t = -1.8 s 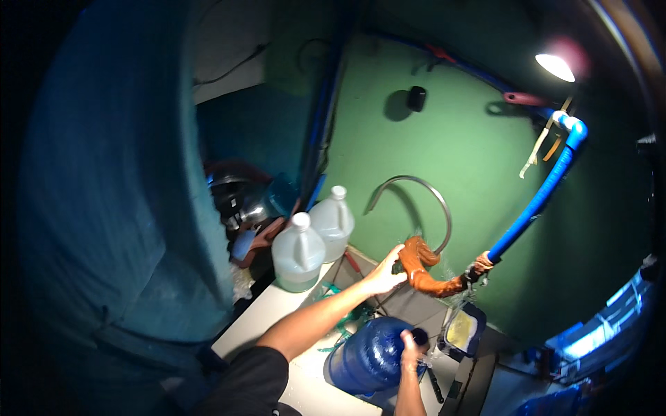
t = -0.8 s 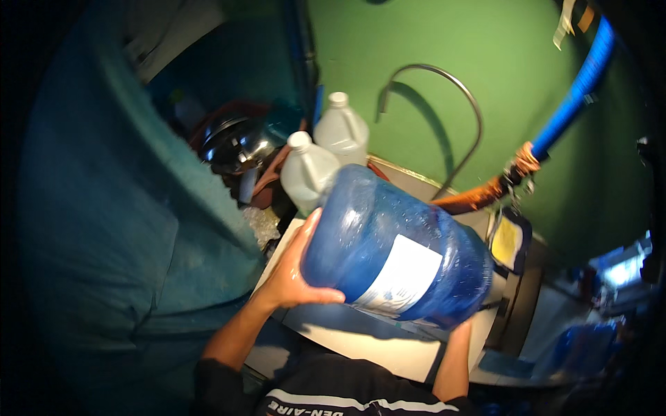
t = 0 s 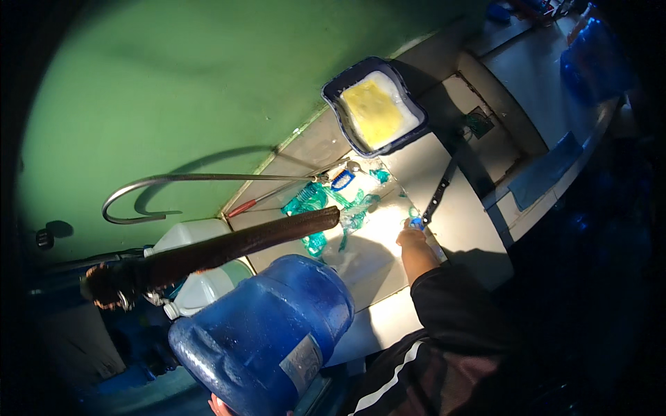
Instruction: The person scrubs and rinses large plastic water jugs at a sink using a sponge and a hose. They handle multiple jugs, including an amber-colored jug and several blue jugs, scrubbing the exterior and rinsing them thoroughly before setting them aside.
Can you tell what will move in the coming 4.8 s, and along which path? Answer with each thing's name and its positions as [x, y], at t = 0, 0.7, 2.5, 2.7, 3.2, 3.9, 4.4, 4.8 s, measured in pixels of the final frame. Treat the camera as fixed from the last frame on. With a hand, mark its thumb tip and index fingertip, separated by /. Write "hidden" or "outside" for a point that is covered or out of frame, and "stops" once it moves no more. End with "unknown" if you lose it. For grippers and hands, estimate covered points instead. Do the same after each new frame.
blue water jug with white label: [265, 333] [254, 312] [239, 352] [246, 370] [254, 339] [260, 317] [252, 320] [320, 262]
small blue jug cap: [416, 223] [408, 224] hidden [338, 215] hidden hidden hidden hidden
left hand: [286, 415]/[219, 395] outside/[225, 400] outside/[226, 410] outside/[235, 410] outside/[230, 414] outside/[222, 411] outside [298, 415]/[207, 384]
right hand: [400, 243]/[409, 224] [399, 233]/[401, 230] [333, 218]/[328, 206] [336, 212]/[335, 211] [317, 266]/[313, 269] [322, 257]/[313, 261] [337, 233]/[329, 236] [487, 188]/[471, 180]

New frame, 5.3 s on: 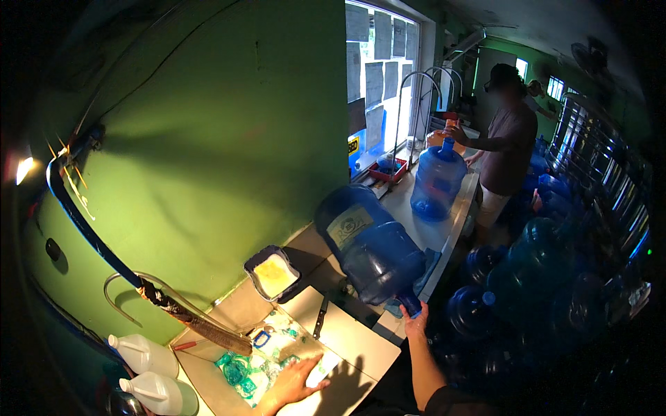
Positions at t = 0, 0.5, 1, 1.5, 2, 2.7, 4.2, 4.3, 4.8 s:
blue water jug with white label: [369, 248] [405, 236] [396, 188] stops
teal water jug: [533, 268] [533, 268] [533, 268] [533, 268] [533, 261] [547, 233] [266, 363] [262, 365] [257, 368]
yellow sponge: [273, 276] [273, 276] [273, 276] [273, 276] [273, 276] [273, 276] [265, 278] [270, 277] [244, 353]
small blue jug cap: [414, 310] [407, 273] [401, 142] stops
left hand: [332, 384]/[321, 354] [315, 397]/[300, 380] [319, 398]/[305, 382] [319, 400]/[307, 385] [318, 406]/[307, 393] [308, 403]/[299, 390] [263, 358]/[245, 354] [266, 365]/[250, 354] [251, 357]/[239, 353]
right hand: [424, 300]/[418, 299] [420, 259]/[415, 261] [398, 258]/[386, 256] [474, 258]/[485, 249] [561, 222]/[579, 214] [579, 175]/[590, 163] [271, 286]/[265, 260] [277, 294]/[271, 265] [255, 362]/[241, 348]

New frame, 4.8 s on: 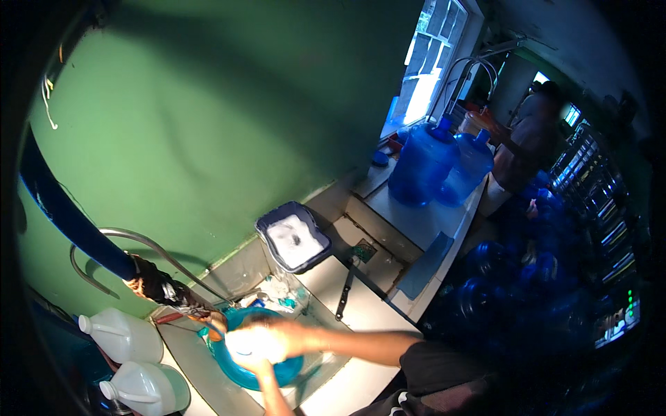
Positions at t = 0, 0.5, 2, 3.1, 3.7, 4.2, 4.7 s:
teal water jug: [257, 348] [274, 362] [256, 350] [264, 349] [256, 343] [260, 344] [261, 338]
yellow sponge: [260, 340] [275, 329] [274, 369] [287, 223] stops
blue hose with brown cloth-wrapped end: [144, 277] [144, 277] [144, 277] [140, 267] [139, 265] [138, 252] [174, 235]
small blue jug cap: [276, 353] [290, 357] [218, 354] [237, 338] hidden hidden hidden
left hand: [258, 339]/[241, 333] [296, 364]/[278, 349] [231, 346]/[218, 345] [254, 336]/[234, 326] [230, 344]/[231, 329] [259, 338]/[239, 329] [260, 337]/[244, 327]
right hand: [268, 348]/[250, 330] [270, 337]/[254, 327] [275, 391]/[268, 372] [219, 328]/[222, 323] [204, 365]/[205, 348] [224, 351]/[224, 336] [259, 359]/[261, 346]

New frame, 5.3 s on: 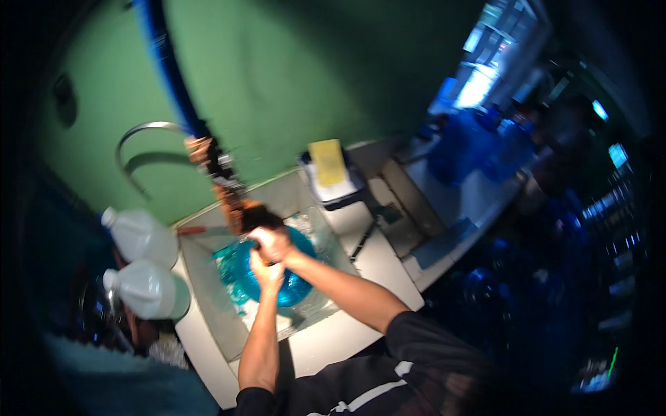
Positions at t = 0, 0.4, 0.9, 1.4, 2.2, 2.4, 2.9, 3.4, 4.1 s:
blue hose with brown cloth-wrapped end: [203, 151] [185, 161] [197, 158] [199, 145] [196, 138] [194, 140] [216, 134] [230, 115] [233, 115]
black-handled knife: [363, 240] [363, 240] [363, 240] [363, 240] [361, 222] [355, 224] stops
left hand: [285, 255]/[266, 243] [251, 251]/[236, 225] [262, 233]/[259, 230] [267, 234]/[262, 227] [273, 233]/[273, 232] [272, 235]/[272, 233] [270, 227]/[262, 219] [271, 236]/[267, 229] [281, 238]/[262, 221]
right hand: [247, 240]/[244, 234] [260, 272]/[258, 237] [249, 258]/[251, 243] [246, 257]/[243, 243] [329, 238]/[354, 222] [295, 259]/[318, 229] [254, 252]/[259, 239] stops

